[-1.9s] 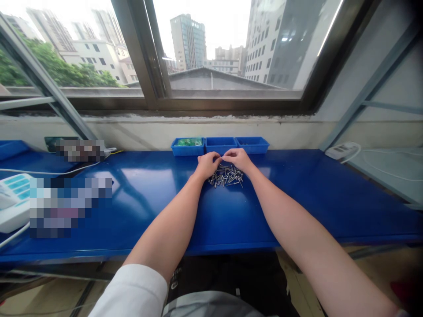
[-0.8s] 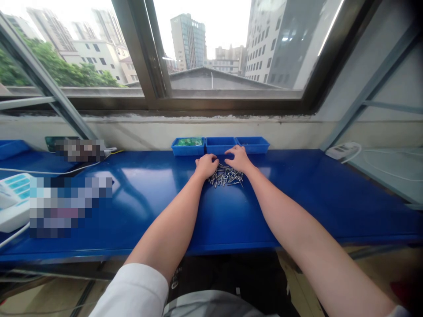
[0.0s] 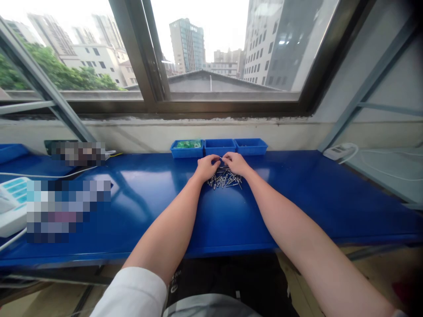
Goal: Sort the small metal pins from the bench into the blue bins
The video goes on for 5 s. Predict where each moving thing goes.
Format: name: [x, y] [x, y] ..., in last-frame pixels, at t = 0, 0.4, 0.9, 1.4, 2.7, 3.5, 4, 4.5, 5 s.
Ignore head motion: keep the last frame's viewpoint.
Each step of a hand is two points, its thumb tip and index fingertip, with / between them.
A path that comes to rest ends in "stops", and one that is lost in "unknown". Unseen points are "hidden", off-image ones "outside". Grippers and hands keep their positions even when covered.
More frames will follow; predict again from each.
small metal pin: [222, 159] [220, 158] [232, 149] hidden hidden hidden hidden hidden hidden
right hand: [223, 160]/[222, 162] [222, 157]/[224, 161] [232, 152]/[231, 150] [239, 154]/[239, 144] [224, 153]/[225, 157] [224, 156]/[222, 156] [231, 160]/[231, 144] [230, 166]/[232, 167] [228, 167]/[230, 167]

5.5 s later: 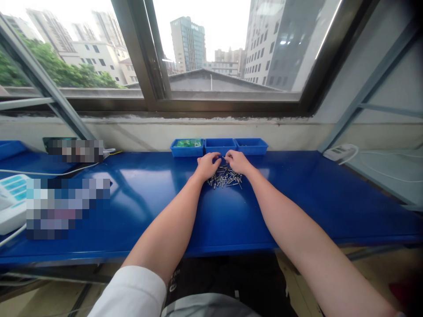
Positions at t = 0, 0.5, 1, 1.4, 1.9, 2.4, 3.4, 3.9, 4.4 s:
small metal pin: [225, 158] [221, 156] [229, 144] [233, 147] hidden hidden hidden hidden hidden
small metal pin: hidden hidden hidden hidden hidden [230, 161] [220, 156] [230, 144] hidden
right hand: [227, 158]/[225, 160] [223, 158]/[223, 158] [230, 154]/[228, 145] [234, 156]/[232, 148] [231, 166]/[232, 168] [229, 160]/[231, 165] [223, 158]/[221, 157] [229, 156]/[230, 144] [234, 154]/[233, 146]

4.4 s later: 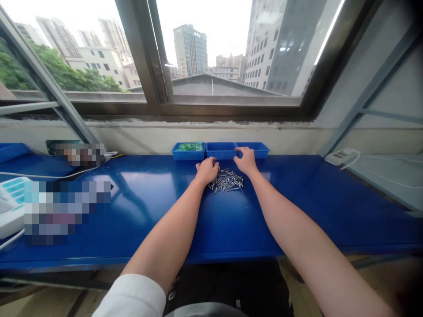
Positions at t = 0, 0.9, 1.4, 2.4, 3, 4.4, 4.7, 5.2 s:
small metal pin: hidden [227, 165] [221, 162] [229, 149] hidden hidden hidden hidden
small metal pin: hidden hidden hidden hidden hidden hidden [236, 160] [234, 147]
right hand: [236, 158]/[234, 150] [228, 166]/[226, 168] [224, 166]/[222, 164] [228, 163]/[231, 147] [240, 161]/[241, 160] [244, 164]/[246, 162] [238, 162]/[237, 162] [232, 158]/[234, 147]

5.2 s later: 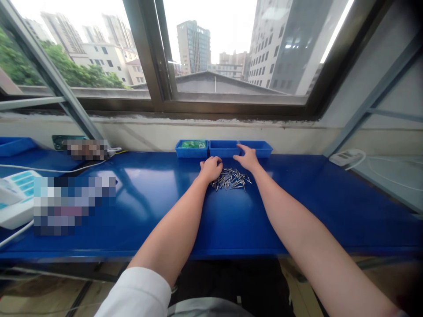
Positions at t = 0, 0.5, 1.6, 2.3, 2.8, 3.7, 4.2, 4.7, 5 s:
small metal pin: hidden hidden hidden [225, 168] [227, 161] [249, 148] hidden hidden hidden
right hand: [235, 157]/[237, 146] [241, 156]/[239, 150] [227, 170]/[225, 171] [226, 170]/[225, 172] [227, 160]/[230, 167] [250, 152]/[249, 146] [239, 163]/[239, 163] [238, 166]/[241, 165] [239, 168]/[241, 167]

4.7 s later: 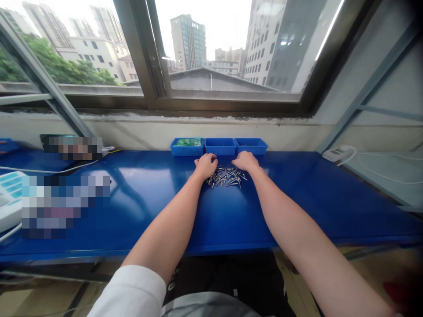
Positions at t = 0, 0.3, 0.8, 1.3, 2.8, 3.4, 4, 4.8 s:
small metal pin: hidden hidden hidden hidden hidden [224, 162] [224, 157] [241, 145]
right hand: [234, 163]/[236, 163] [234, 165]/[237, 164] [222, 157]/[224, 162] [222, 154]/[223, 156] [225, 170]/[224, 170] [225, 164]/[224, 164] [227, 158]/[227, 158] [241, 152]/[241, 144]

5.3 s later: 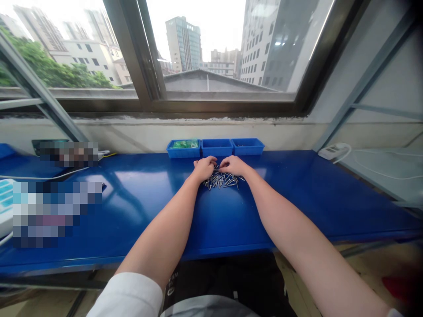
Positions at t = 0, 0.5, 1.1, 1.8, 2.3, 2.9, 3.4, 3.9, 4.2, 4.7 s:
small metal pin: hidden hidden [220, 161] [237, 145] hidden hidden hidden hidden hidden hidden
small metal pin: hidden hidden hidden hidden hidden hidden hidden [219, 164] [218, 160] [233, 148]
right hand: [220, 171]/[220, 170] [220, 171]/[219, 172] [222, 163]/[220, 165] [238, 151]/[237, 145] [230, 159]/[230, 144] [219, 165]/[218, 167] [219, 167]/[219, 169] [220, 165]/[218, 167] [219, 160]/[219, 163] [233, 151]/[232, 149]

